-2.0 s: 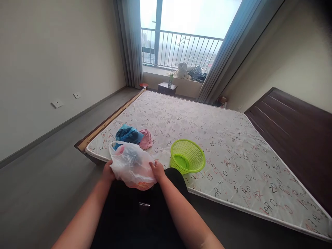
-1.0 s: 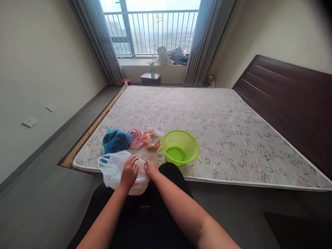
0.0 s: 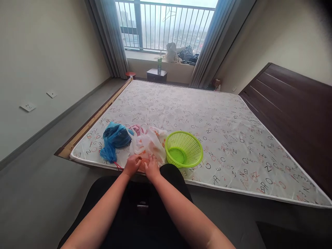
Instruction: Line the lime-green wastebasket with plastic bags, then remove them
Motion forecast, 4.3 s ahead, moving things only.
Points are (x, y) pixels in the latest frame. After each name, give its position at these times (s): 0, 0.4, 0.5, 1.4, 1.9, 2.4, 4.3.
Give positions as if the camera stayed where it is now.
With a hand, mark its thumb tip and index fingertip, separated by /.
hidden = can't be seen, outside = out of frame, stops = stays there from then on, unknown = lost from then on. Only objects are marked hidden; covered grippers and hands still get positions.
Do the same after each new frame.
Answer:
blue plastic bag: (115, 140) (115, 140) (113, 144) (101, 173) (102, 174) (101, 176) (107, 176)
left hand: (138, 160)/(141, 159) (121, 161)/(122, 162) (122, 163)/(122, 163) (133, 168)/(132, 166) (133, 171)/(134, 169) (140, 172)/(141, 172) (136, 170)/(137, 169)
right hand: (145, 164)/(150, 154) (147, 162)/(150, 153) (148, 162)/(150, 153) (135, 173)/(135, 171) (147, 167)/(144, 165) (141, 168)/(140, 168) (151, 160)/(151, 160)

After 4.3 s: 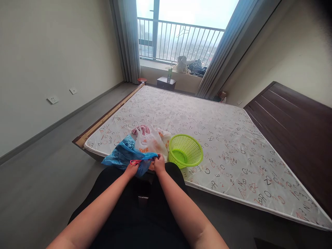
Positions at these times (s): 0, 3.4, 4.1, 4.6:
blue plastic bag: (126, 155) (133, 167) (129, 166) (125, 140)
black plastic bag: hidden (179, 131) (164, 133) (164, 133)
left hand: (141, 163)/(142, 163) (105, 152)/(107, 153) (115, 147)/(115, 149) (109, 131)/(109, 129)
right hand: (155, 156)/(155, 156) (184, 136)/(185, 133) (146, 171)/(144, 166) (149, 164)/(147, 159)

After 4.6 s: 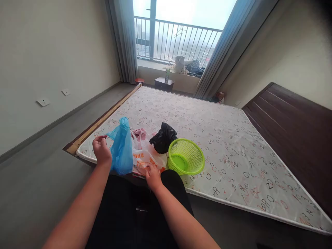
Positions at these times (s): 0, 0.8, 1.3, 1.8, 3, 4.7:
blue plastic bag: (121, 147) (119, 151) (117, 155) stops
left hand: (103, 138)/(103, 135) (129, 163)/(125, 157) (131, 173)/(133, 170) (134, 181)/(136, 178) unknown
right hand: (148, 172)/(146, 166) (148, 170)/(145, 170) (142, 186)/(140, 186) (141, 188)/(140, 186) (143, 180)/(142, 179) (143, 181)/(141, 176)

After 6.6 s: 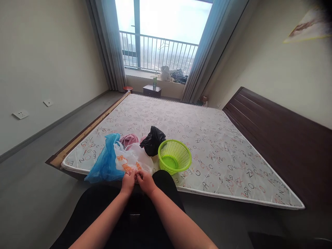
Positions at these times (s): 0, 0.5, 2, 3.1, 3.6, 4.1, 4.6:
lime-green wastebasket: (174, 157) (174, 157) (150, 163) (159, 164) (161, 167) (162, 171) (162, 167)
white plastic carrier bag with orange print: (133, 160) (158, 135) (155, 147) (155, 147) (155, 147) (158, 156) (155, 156)
left hand: (136, 168)/(137, 171) (162, 162)/(162, 157) (136, 170)/(137, 161) (145, 172)/(146, 165) unknown
right hand: (138, 175)/(134, 176) (169, 160)/(171, 154) (166, 170)/(164, 170) (178, 181)/(174, 182) (179, 173)/(176, 172) (169, 150)/(167, 142) (172, 151)/(168, 152)

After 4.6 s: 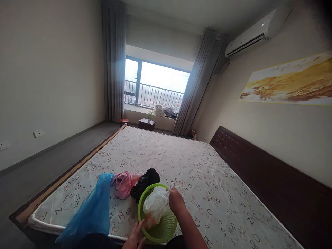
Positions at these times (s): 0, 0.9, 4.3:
lime-green wastebasket: (158, 217) (157, 201) (156, 232)
white plastic carrier bag with orange print: (157, 204) (153, 197) (160, 227)
left hand: (143, 238)/(145, 221) (125, 190)/(125, 185) (136, 213)/(136, 218)
right hand: (170, 195)/(166, 196) (180, 227)/(176, 228) (169, 207)/(167, 201)

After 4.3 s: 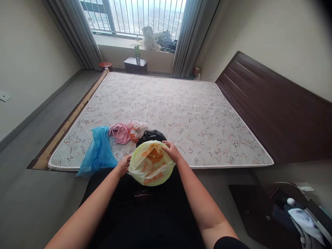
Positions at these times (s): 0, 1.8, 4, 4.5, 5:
lime-green wastebasket: (152, 164) (138, 167) (145, 179) (150, 177) (149, 174)
white plastic carrier bag with orange print: (151, 165) (138, 168) (145, 183) (150, 182) (150, 178)
black plastic bag: (151, 136) (151, 136) hidden (147, 173) (142, 180)
left hand: (133, 154)/(134, 157) (136, 149)/(135, 140) (127, 170)/(129, 160) (131, 168)/(133, 159) (131, 168)/(132, 158)
right hand: (161, 147)/(160, 143) (152, 161)/(147, 155) unknown

